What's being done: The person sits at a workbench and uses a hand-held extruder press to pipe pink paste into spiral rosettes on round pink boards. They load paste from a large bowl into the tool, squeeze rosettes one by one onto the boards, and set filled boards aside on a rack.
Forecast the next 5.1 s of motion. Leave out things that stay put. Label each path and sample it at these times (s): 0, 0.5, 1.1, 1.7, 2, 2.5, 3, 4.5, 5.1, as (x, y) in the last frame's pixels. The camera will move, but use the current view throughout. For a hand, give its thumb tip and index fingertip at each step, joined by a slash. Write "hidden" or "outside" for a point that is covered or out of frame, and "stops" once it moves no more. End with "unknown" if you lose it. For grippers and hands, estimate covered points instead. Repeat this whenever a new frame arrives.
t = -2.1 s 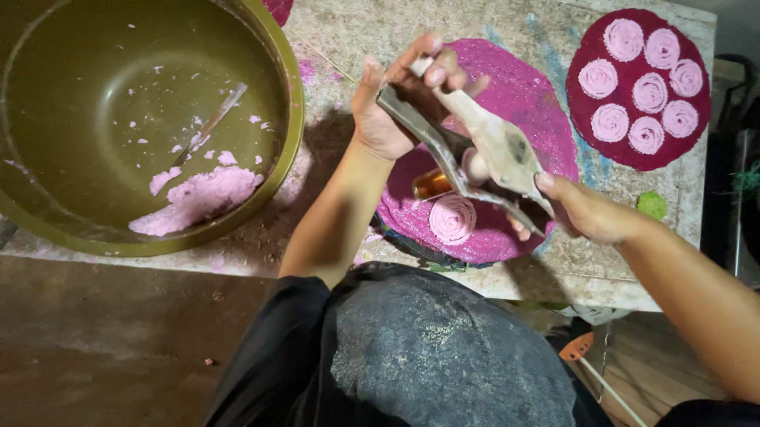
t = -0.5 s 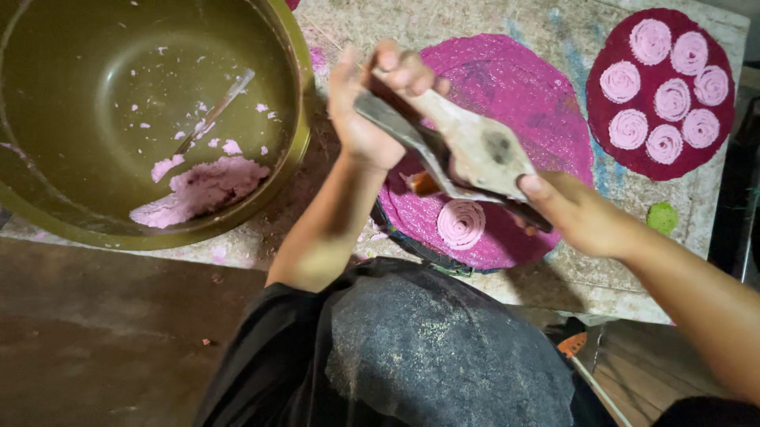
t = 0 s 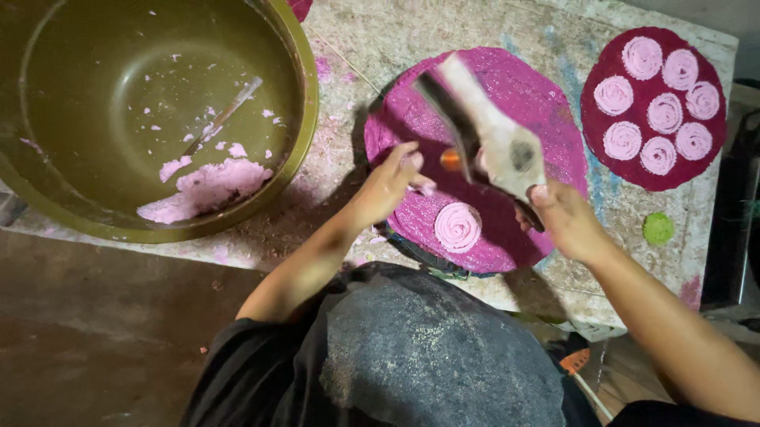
wooden extruder press with orange nozzle: (496, 145) (590, 165) (581, 187) (580, 177) (488, 177) (463, 158) (468, 149) (442, 166) (512, 150)
left hand: (413, 161)/(413, 144) (349, 177)/(360, 164) (483, 249)/(506, 202) (488, 241)/(487, 107) (379, 79)/(430, 92) (353, 78)/(379, 106) (349, 61)/(379, 90) (342, 81)/(363, 106) (454, 129)/(476, 127)
right hand: (541, 187)/(519, 205) (604, 209)/(533, 229) (561, 225)/(526, 272) (613, 221)/(530, 209) (545, 204)/(524, 245) (503, 184)/(503, 188) (517, 178)/(513, 178) (492, 192)/(493, 220) (556, 189)/(545, 211)

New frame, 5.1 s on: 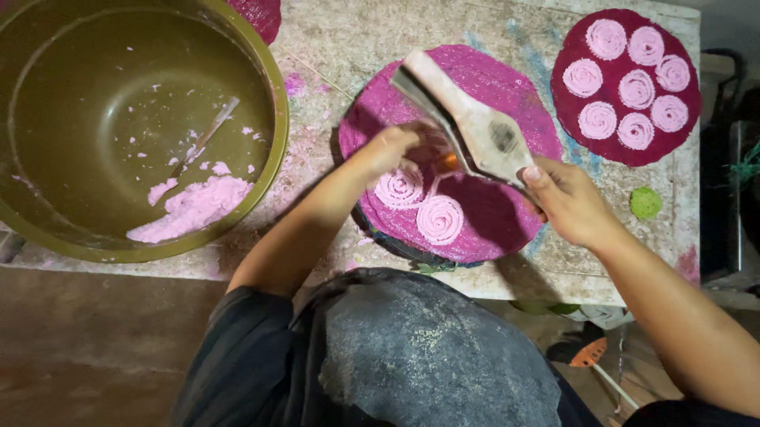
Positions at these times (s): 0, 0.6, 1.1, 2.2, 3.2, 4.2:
wooden extruder press with orange nozzle: (481, 136) (515, 120) (557, 145) (560, 136) (130, 296) (35, 193)
left hand: (424, 123)/(446, 119) (430, 172)/(443, 156) (423, 163)/(440, 149) (215, 180)/(209, 178) (113, 284)/(128, 258) (73, 188)/(7, 160)
right hand: (526, 168)/(521, 192) (558, 155)/(534, 186) (594, 192)/(543, 197) (594, 192)/(541, 185) (194, 298)/(225, 268) (192, 156)/(189, 151)

